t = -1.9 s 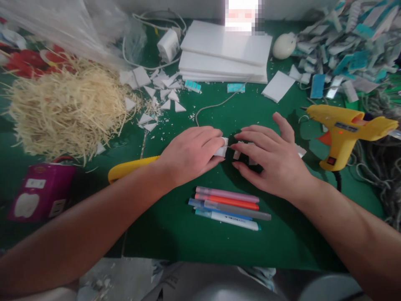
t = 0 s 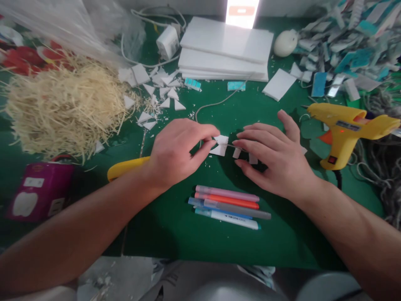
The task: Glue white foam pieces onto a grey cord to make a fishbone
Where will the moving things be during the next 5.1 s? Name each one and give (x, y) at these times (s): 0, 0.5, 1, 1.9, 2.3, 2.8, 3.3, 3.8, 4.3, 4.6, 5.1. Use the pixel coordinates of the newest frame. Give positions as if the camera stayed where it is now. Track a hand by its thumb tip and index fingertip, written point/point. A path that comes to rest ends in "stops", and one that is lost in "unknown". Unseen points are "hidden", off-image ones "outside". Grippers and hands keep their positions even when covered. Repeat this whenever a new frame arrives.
white foam fishbone on grey cord: (237, 151) (237, 151) (238, 151) (249, 152) (250, 148) (246, 140) (243, 137) (240, 136) stops
yellow utility knife: (135, 166) (135, 166) (135, 166) (135, 166) (135, 166) (135, 166) (135, 166) (135, 166) (144, 162) (148, 161) (155, 109)
left hand: (211, 135)/(217, 138) (212, 139)/(211, 145) (208, 138)/(225, 135) (222, 151)/(231, 127) (218, 142)/(227, 122) (213, 130)/(222, 112) (208, 127)/(218, 110) (205, 125)/(217, 108) (186, 124)/(178, 128) (135, 153)/(129, 151) (163, 130)/(158, 128)
right hand: (239, 155)/(229, 149) (240, 154)/(231, 150) (240, 154)/(232, 151) (254, 141)/(247, 132) (255, 147)/(251, 126) (264, 154)/(262, 125) (281, 153)/(270, 128) (258, 161)/(254, 135) (269, 153)/(255, 136) (271, 146)/(260, 131) (272, 150)/(268, 153)

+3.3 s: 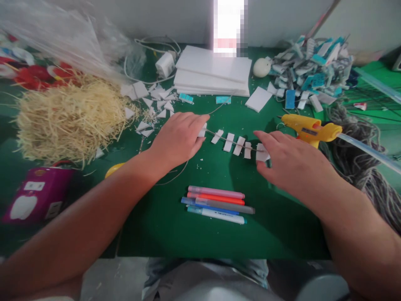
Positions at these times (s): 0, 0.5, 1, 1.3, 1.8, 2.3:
yellow utility knife: (115, 169) (115, 169) (135, 165) (145, 163) (153, 119) (199, 142)
left hand: (199, 134)/(208, 119) (197, 132)/(207, 118) (179, 131)/(173, 135) (133, 158)/(128, 156) (159, 136)/(155, 135) (197, 163)/(205, 139)
right hand: (263, 155)/(253, 134) (243, 163)/(239, 141) (252, 156)/(241, 142) (253, 149)/(244, 137) (254, 153)/(252, 156) (254, 157)/(254, 163)

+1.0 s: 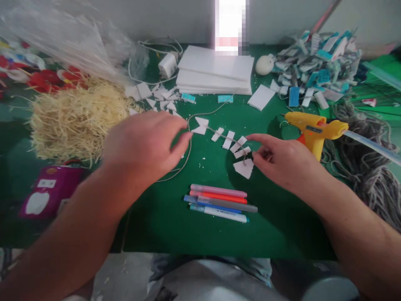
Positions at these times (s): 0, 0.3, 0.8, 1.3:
yellow utility knife: (145, 163) (148, 162) (157, 118) (201, 140)
left hand: (181, 130)/(175, 134) (138, 156)/(132, 155) (162, 135)/(158, 134) (199, 161)/(207, 138)
right hand: (255, 154)/(243, 140) (256, 148)/(247, 136) (257, 151)/(254, 155) (256, 155)/(257, 161)

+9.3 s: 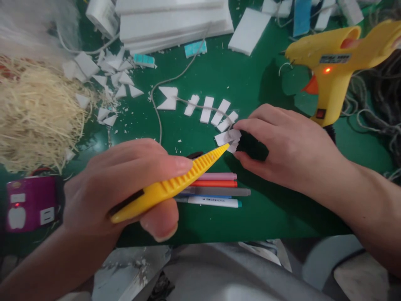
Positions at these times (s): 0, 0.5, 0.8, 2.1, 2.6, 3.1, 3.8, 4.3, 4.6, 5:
yellow utility knife: hidden (180, 182) (173, 181) (172, 181) (172, 189) (169, 186) (165, 180) (165, 179) (164, 184) (164, 186)

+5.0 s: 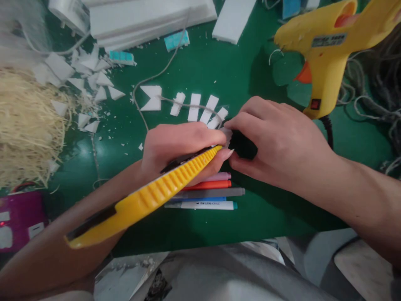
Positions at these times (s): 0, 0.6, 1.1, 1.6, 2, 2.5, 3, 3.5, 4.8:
yellow utility knife: (150, 196) (140, 197) (145, 194) (150, 198) (147, 195) (145, 197) (140, 190) (135, 187) (134, 185)

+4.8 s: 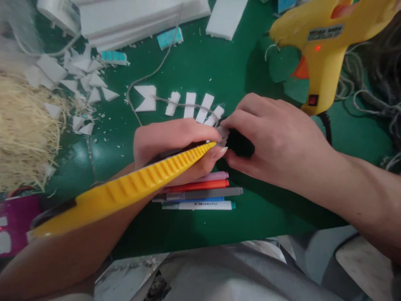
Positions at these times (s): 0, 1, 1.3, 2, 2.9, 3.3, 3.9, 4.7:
yellow utility knife: (127, 189) (125, 198) (112, 150) (118, 159) (106, 163) (109, 168) (111, 166) (111, 170)
left hand: (224, 146)/(223, 147) (223, 150)/(225, 141) (221, 147)/(232, 141) (214, 149)/(232, 145) (212, 144)/(223, 137) (211, 149)/(223, 133) (215, 150)/(224, 133) (216, 147)/(224, 137)

